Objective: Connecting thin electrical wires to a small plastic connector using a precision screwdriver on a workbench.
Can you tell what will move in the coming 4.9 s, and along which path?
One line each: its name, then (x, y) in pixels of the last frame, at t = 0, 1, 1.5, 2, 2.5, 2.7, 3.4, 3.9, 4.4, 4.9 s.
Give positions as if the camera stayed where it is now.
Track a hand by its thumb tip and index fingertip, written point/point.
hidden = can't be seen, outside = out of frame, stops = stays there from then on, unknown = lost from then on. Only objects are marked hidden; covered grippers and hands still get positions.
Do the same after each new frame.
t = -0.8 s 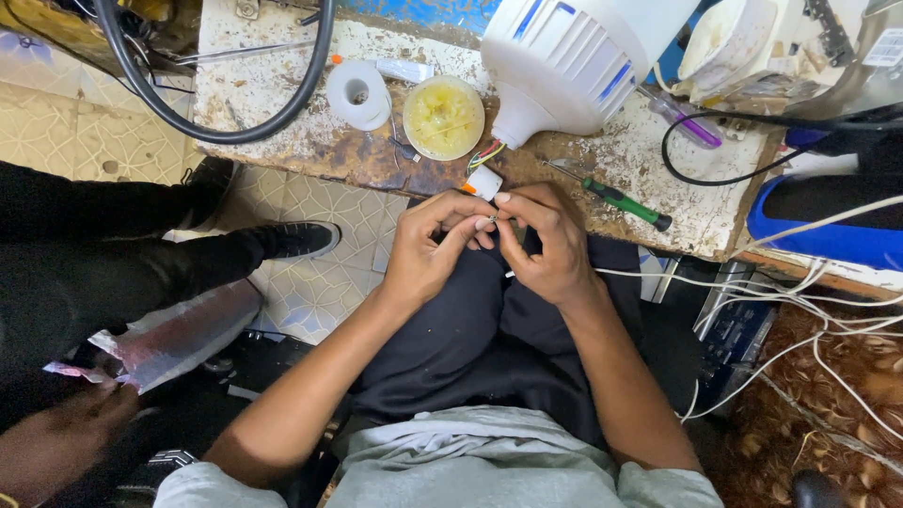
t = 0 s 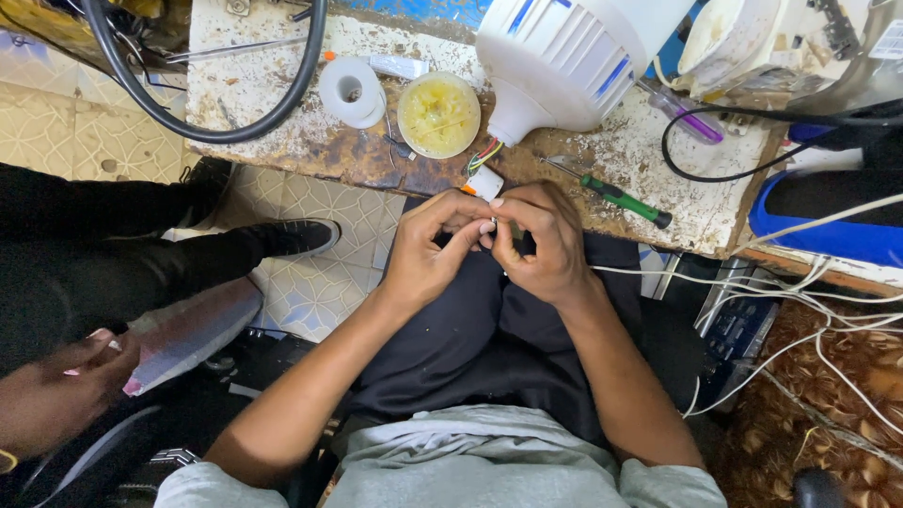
left hand: (490, 220)/(498, 212) (488, 220)/(495, 213) (484, 220)/(489, 212) (486, 220)/(490, 217) (486, 218)/(489, 214) (473, 213)/(482, 212) (467, 211)/(482, 217) (471, 214)/(486, 220) (481, 221)/(494, 228) (481, 219)/(491, 223)
right hand: (504, 210)/(492, 192) (503, 213)/(495, 196) (501, 205)/(493, 202) (501, 203)/(495, 209) (502, 204)/(502, 202) (497, 205)/(496, 205) (493, 205)/(490, 200) (496, 205)/(487, 200) (500, 208)/(493, 208) (504, 215)/(494, 216)

